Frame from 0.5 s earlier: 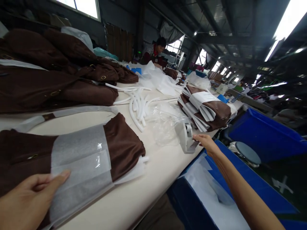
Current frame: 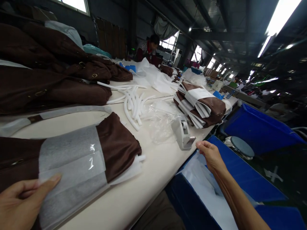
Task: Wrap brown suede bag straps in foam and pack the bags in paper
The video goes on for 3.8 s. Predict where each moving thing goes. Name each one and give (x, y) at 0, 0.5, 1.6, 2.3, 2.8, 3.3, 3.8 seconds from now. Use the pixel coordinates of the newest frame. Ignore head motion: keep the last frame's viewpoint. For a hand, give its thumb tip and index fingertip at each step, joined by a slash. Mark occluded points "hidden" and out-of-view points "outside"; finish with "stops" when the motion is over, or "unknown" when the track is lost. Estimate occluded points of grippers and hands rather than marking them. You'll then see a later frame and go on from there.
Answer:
brown suede bag with white paper band: hidden (34, 187) (52, 189) (37, 190) stops
piece of clear tape: (197, 149) (184, 165) (59, 144) hidden hidden hidden hidden
right hand: (196, 142)/(197, 145) (181, 163)/(187, 170) (54, 152)/(72, 143) (58, 221)/(50, 181) (70, 203)/(63, 167) (76, 222)/(45, 200) (82, 212)/(53, 194)

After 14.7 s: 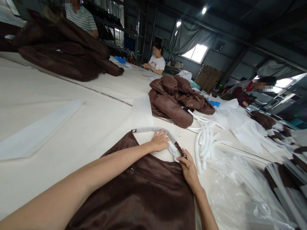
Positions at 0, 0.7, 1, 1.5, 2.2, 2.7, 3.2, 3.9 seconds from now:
brown suede bag with foam-wrapped strap: (141, 195) (140, 197) (131, 196) (133, 196) (133, 196) (132, 197) (140, 190) (140, 194)
left hand: (167, 143)/(171, 142) (164, 144)/(168, 141) (165, 139)/(168, 141) (160, 152)/(161, 156) (167, 154)/(167, 149) (161, 158)/(161, 160) (162, 159)/(159, 162) (161, 156)/(163, 150)
right hand: (180, 160)/(175, 161) (182, 163)/(176, 161) (181, 162)/(177, 159) (181, 157)/(178, 156) (182, 158)/(179, 157) (182, 156)/(178, 152) (181, 143)/(178, 139) (183, 142)/(182, 142)

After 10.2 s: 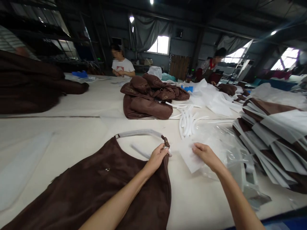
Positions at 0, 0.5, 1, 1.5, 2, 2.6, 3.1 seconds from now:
brown suede bag with foam-wrapped strap: (106, 192) (103, 196) (102, 200) (102, 201) (108, 194) (118, 188) (117, 188)
small white wrapping sheet: (192, 157) (179, 159) (177, 158) (175, 157) (168, 154) (167, 154) (170, 146)
left hand: (170, 148)/(171, 148) (169, 155)/(172, 153) (169, 157)/(172, 155) (170, 154)/(170, 151) (162, 141)/(163, 148) (163, 144)/(162, 146) (173, 143)/(170, 142)
right hand: (190, 146)/(189, 150) (167, 151)/(170, 153) unknown

